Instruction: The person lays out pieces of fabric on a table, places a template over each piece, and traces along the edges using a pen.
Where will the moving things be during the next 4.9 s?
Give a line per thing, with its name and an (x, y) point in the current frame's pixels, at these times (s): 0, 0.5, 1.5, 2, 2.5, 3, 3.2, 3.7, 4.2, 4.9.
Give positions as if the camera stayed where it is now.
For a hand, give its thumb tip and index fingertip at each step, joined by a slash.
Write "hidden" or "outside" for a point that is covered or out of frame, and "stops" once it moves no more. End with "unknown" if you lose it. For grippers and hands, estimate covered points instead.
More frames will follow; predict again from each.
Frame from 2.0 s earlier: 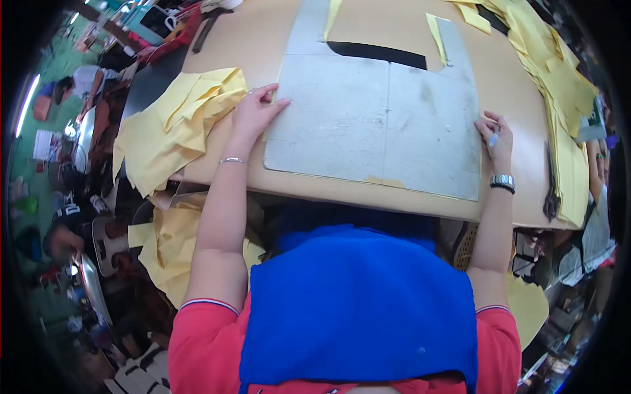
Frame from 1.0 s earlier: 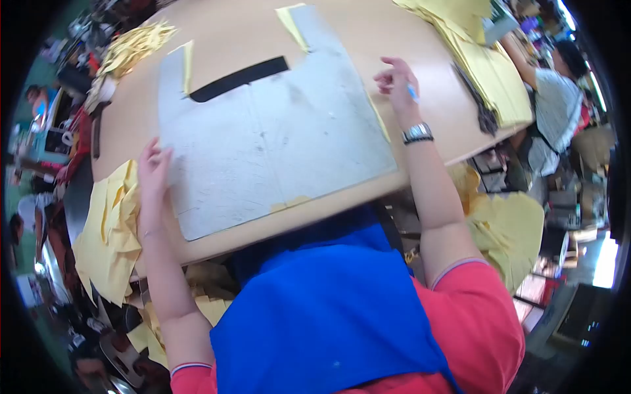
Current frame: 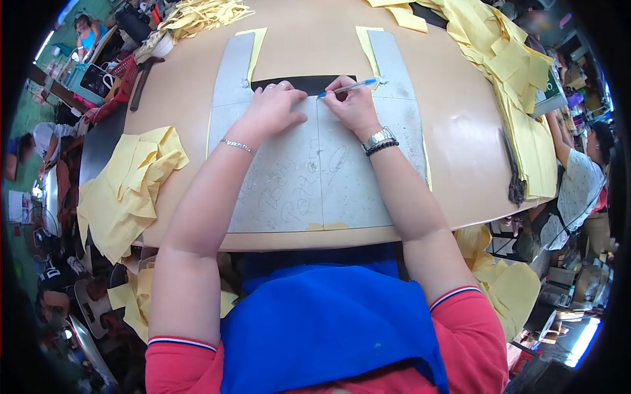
grey bag-shaped template: (319, 156) (319, 156) (319, 156) (319, 156) (319, 156) (309, 158) (305, 157) (308, 157) (311, 155) (316, 154)
blue ballpoint pen: (348, 88) (362, 80) (409, 82) (289, 63) (271, 68) (293, 57) (285, 58) (270, 68) (272, 68) (338, 66)
left hand: (301, 119)/(301, 97) (299, 117)/(293, 101) (265, 123)/(253, 102) (267, 123)/(252, 102) (266, 123)/(251, 102) (226, 83)/(212, 78) (233, 109)/(222, 101) (242, 132)/(228, 128) unknown
right hand: (327, 94)/(330, 93) (343, 81)/(344, 81) (390, 83)/(393, 82) (267, 76)/(271, 76) (253, 82)/(258, 82) (268, 59)/(270, 59) (263, 67)/(265, 66) (250, 82)/(255, 81) (252, 83)/(255, 82) (314, 57)/(307, 57)

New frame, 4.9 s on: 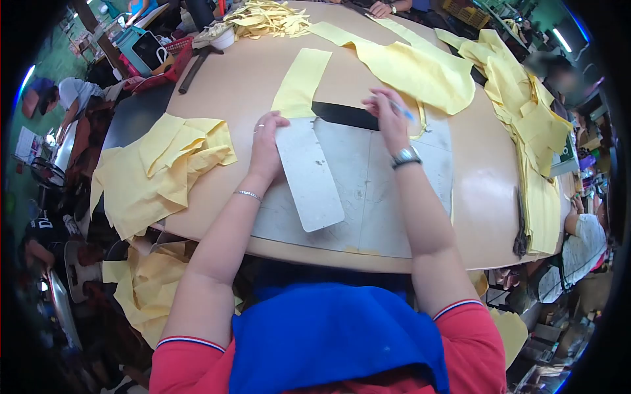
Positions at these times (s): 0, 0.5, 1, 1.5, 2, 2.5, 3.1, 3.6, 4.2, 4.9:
grey bag-shaped template: (357, 182) (381, 206) (518, 163) (499, 168) stops
blue ballpoint pen: (398, 109) (479, 222) (461, 216) (441, 211) (445, 210) (443, 212) (410, 232) (485, 252) (516, 58) (444, 236)
yellow fabric piece: (300, 89) (300, 89) (300, 89) (162, 190) (174, 306) (165, 311) stops
yellow fabric piece: (160, 167) (160, 167) (160, 167) (160, 167) (160, 167) (158, 167) (286, 156) (350, 188) (398, 37) (354, 162)
left hand: (294, 138)/(283, 125) (315, 171)/(282, 133) (303, 170)/(275, 146) (110, 199)/(112, 195) (140, 334)/(137, 336) (177, 208)/(165, 211) (363, 223)/(377, 221) (253, 219)/(260, 210) outside (281, 220)/(282, 216)
right hand: (380, 95)/(373, 94) (465, 208)/(471, 198) (545, 233)/(548, 229) (430, 205)/(439, 185) (431, 205)/(440, 187) (431, 207)/(441, 188) (387, 232)/(403, 208) (463, 239)/(474, 236) (509, 47)/(507, 41) (440, 234)/(441, 225)

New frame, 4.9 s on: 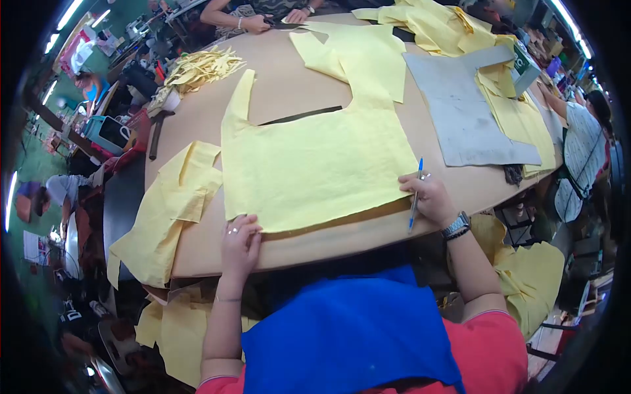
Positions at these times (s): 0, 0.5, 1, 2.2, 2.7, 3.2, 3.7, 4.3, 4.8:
grey bag-shaped template: (458, 108) (458, 108) (468, 67) (322, 181) stops
blue ballpoint pen: (416, 194) (471, 146) (518, 96) (420, 155) (415, 151) (421, 151) (424, 154) (438, 142) (379, 116)
yellow fabric piece: (315, 163) (248, 99) stops
left hand: (256, 233)/(256, 229) (290, 261)/(278, 241) unknown
right hand: (411, 193)/(407, 185) (491, 150)/(498, 154) (500, 70)/(506, 66) (399, 152)/(408, 138) (393, 152)/(407, 138) (404, 152)/(408, 140) (404, 150)/(408, 138) (430, 123)/(417, 126) (357, 118)/(354, 114)

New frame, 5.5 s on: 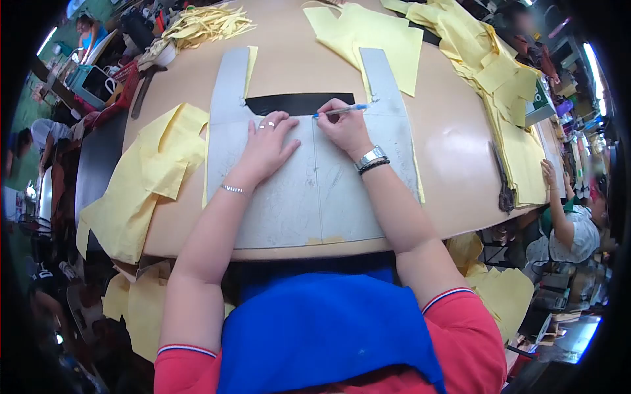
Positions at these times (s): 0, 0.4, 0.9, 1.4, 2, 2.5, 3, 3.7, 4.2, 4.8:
grey bag-shaped template: (317, 172) (317, 172) (317, 172) (317, 172) (311, 170) (309, 170) (297, 175) (297, 175) (297, 175) (362, 201)
blue ballpoint pen: (341, 110) (405, 100) (405, 100) (366, 98) (414, 148) (413, 151) (296, 83) (268, 90) (273, 87) (464, 178)
left hand: (296, 143)/(293, 123) (297, 143)/(292, 124) (293, 182)/(294, 154) (237, 131)/(222, 113) (232, 133)/(214, 110) (229, 130)/(215, 106) (232, 131)/(235, 113) (232, 131)/(234, 113) (233, 132)/(234, 112) (297, 171)/(281, 139)
right hand: (320, 116)/(323, 116) (385, 97)/(385, 99) (384, 98)/(384, 98) (338, 86)/(337, 82) (397, 145)/(408, 132) (402, 140)/(409, 131) (272, 88)/(272, 86) (249, 100)/(253, 99) (255, 94)/(259, 93) (453, 158)/(450, 151)

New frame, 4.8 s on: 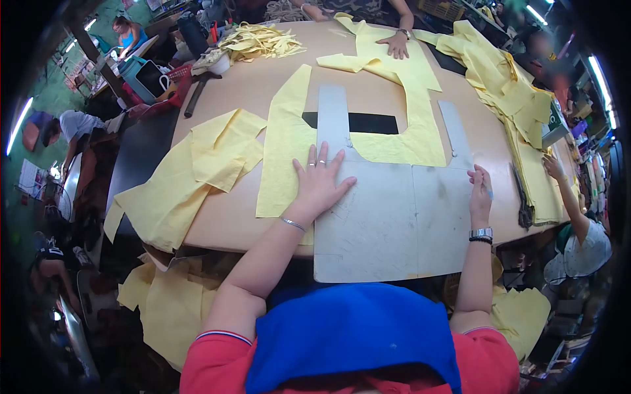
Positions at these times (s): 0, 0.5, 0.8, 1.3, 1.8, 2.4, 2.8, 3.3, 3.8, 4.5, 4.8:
grey bag-shaped template: (399, 212) (392, 216) (419, 183) (478, 132) stops
blue ballpoint pen: (488, 191) (492, 206) (521, 211) (462, 201) (447, 196) (447, 197) (422, 206) (416, 186) (476, 110) (511, 68) (512, 21)
yellow fabric piece: (370, 148) (370, 148) (297, 177) (174, 210) (178, 317) (194, 314) stops
yellow fabric piece: (187, 175) (187, 175) (187, 175) (187, 175) (187, 175) (197, 155) (293, 163) (304, 222) (388, 182) (433, 127) (404, 9)
left hand: (348, 179)/(335, 150) (301, 175)/(275, 157) (285, 164)/(281, 161) (96, 235)/(101, 224) (152, 358)/(150, 363) (185, 166)/(184, 171) (315, 189)/(302, 165) (238, 221)/(240, 203) (261, 105)/(260, 105) (344, 104)/(342, 101) outside
right hand: (479, 173)/(476, 168) (477, 195)/(480, 188) (513, 187)/(513, 178) (456, 183)/(465, 168) (436, 190)/(443, 172) (437, 192)/(443, 174) (402, 201)/(410, 177) (393, 190)/(396, 180) (455, 105)/(451, 100) (484, 63)/(487, 64) (503, 6)/(498, 3)

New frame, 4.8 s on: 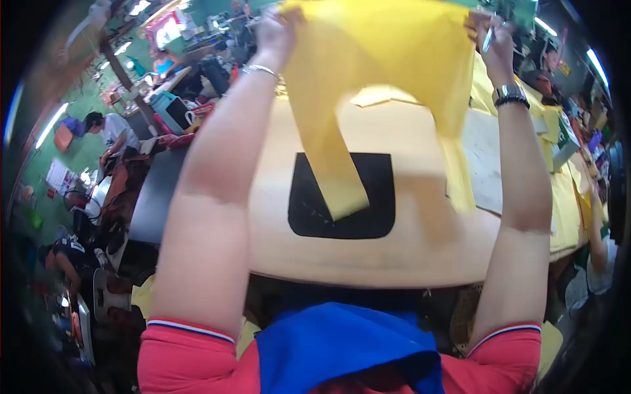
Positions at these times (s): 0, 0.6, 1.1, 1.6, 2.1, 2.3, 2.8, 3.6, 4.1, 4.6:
grey bag-shaped template: (486, 163) (486, 163) (486, 163) (476, 148) (400, 149) (385, 185) (361, 214) (365, 212) (361, 213) (349, 216)
blue ballpoint pen: (489, 35) (437, 224) (500, 224) (514, 199) (538, 141) (510, 160) (455, 206) (451, 201) (458, 210) (459, 209)
yellow fabric piece: (380, 49) (361, 176) (359, 220) stops
left hand: (292, 22)/(296, 19) (286, 212)/(295, 203) (308, 269)/(314, 257) (318, 285)/(318, 263) (288, 179)/(302, 172) (303, 179)/(323, 177) (281, 212)/(274, 200) stops
right hand: (477, 20)/(472, 20) (427, 221)/(428, 217) (496, 215)/(502, 220) (508, 173)/(507, 177) (498, 102)/(491, 92) (478, 131)/(465, 120) (437, 202)/(446, 192) (435, 205)/(446, 197) (444, 208)/(449, 197) (442, 209)/(448, 198)

